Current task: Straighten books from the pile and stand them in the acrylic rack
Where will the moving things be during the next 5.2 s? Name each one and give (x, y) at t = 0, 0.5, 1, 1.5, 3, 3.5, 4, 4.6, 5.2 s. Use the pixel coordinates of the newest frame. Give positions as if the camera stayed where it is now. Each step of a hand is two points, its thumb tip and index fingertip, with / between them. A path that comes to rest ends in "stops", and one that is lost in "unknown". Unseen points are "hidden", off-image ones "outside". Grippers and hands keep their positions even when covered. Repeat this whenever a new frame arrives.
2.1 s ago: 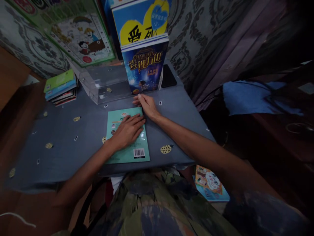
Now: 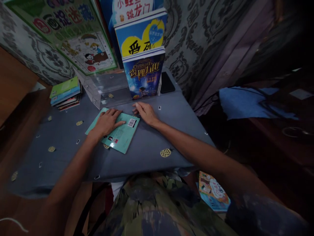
teal and white illustrated book (西游记): (114, 129) (118, 135) (118, 135) (118, 137) (106, 144) (120, 144) (125, 132) stops
left hand: (125, 121)/(122, 111) (125, 119)/(130, 113) (129, 131)/(140, 124) (138, 150)/(146, 142) (128, 143)/(117, 136) (133, 136)/(136, 131) (116, 125)/(115, 118) (117, 123)/(116, 116) (117, 121)/(117, 114)

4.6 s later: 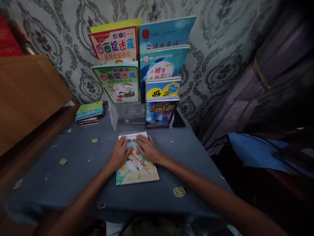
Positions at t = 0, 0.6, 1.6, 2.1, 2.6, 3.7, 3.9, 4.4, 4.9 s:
teal and white illustrated book (西游记): (135, 157) (133, 157) (135, 156) (133, 157) (125, 158) (125, 159) (125, 159) (123, 159) (120, 158)
left hand: (130, 147)/(130, 140) (130, 145)/(131, 138) (148, 142)/(152, 136) (148, 144)/(152, 140) (148, 151)/(148, 148) (148, 148)/(147, 150) (148, 149)/(147, 150) (148, 152)/(147, 150) (141, 149)/(143, 142)
right hand: (137, 147)/(133, 140) (149, 136)/(144, 133) (153, 130)/(148, 130) (152, 132)/(149, 134) (152, 136)/(149, 140) (154, 134)/(148, 136) (155, 134)/(149, 135) (149, 144)/(148, 147) (141, 142)/(140, 143)

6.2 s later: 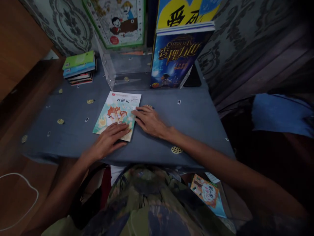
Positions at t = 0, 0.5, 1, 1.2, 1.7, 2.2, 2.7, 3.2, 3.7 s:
left hand: (126, 143)/(132, 129) (128, 138)/(133, 130) (129, 135)/(135, 129) (129, 135)/(136, 129) (130, 138)/(135, 132) (108, 144)/(116, 135) (109, 127)/(111, 121) (111, 122)/(112, 116) (113, 110)/(112, 109)
right hand: (135, 119)/(130, 114) (135, 127)/(126, 125) (136, 124)/(127, 123) (136, 124)/(127, 124) (135, 134)/(128, 135) (135, 135)/(132, 139) (132, 128)/(127, 124) (124, 105)/(129, 94) (125, 125)/(130, 107)

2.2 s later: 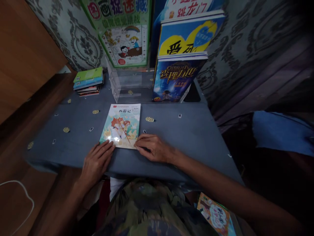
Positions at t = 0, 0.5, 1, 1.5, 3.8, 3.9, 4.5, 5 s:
teal and white illustrated book (西游记): (121, 125) (122, 126) (122, 126) (123, 128) (136, 120) (137, 118) (140, 114) (141, 116)
left hand: (110, 155)/(118, 146) (112, 138)/(114, 132) (114, 132)/(115, 127) (117, 121)/(115, 119) (112, 101)/(122, 106) (112, 102)/(122, 106) (133, 119)/(135, 112) (131, 122)/(138, 115)
right hand: (137, 147)/(134, 150) (134, 140)/(129, 135) (127, 117)/(132, 106) (128, 136)/(133, 118) (158, 110)/(152, 102) (161, 112)/(158, 103) (162, 117)/(160, 113) (162, 118)/(160, 113)

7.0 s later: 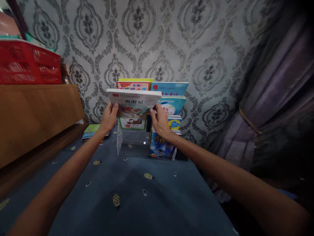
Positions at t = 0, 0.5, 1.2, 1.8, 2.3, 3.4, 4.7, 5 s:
teal and white illustrated book (西游记): (133, 105) (134, 108) (133, 110) (133, 115) stops
left hand: (117, 103)/(121, 102) (120, 104)/(123, 106) (120, 102)/(122, 111) (117, 109)/(117, 111) (118, 110)/(120, 113) (118, 110)/(120, 113) (111, 127)/(114, 126) (101, 138)/(103, 137)

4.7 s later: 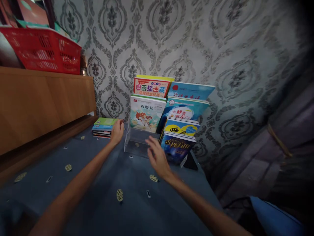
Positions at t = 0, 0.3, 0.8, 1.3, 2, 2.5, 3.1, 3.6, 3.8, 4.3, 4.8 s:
thin lime green book: (105, 122) (105, 122) (108, 120) (108, 122) (107, 140) (105, 148) (106, 160) (125, 185) (132, 189) (152, 192) (153, 190)
left hand: (122, 123)/(124, 122) (110, 132)/(111, 132) (115, 125)/(113, 123) (115, 129)/(112, 126) (102, 151)/(106, 149) (100, 141)/(97, 138) (102, 151)/(101, 145) (118, 167)/(120, 158) (127, 170)/(129, 160) (148, 173)/(150, 164) (150, 174)/(155, 167)
right hand: (149, 149)/(144, 140) (136, 179)/(130, 170) (136, 182)/(129, 177) (135, 181)/(129, 178) (134, 183)/(129, 179) (134, 183)/(128, 179) (134, 180)/(127, 177) (134, 184)/(126, 178) (136, 183)/(130, 175) (154, 175)/(151, 165) (156, 176)/(152, 164)

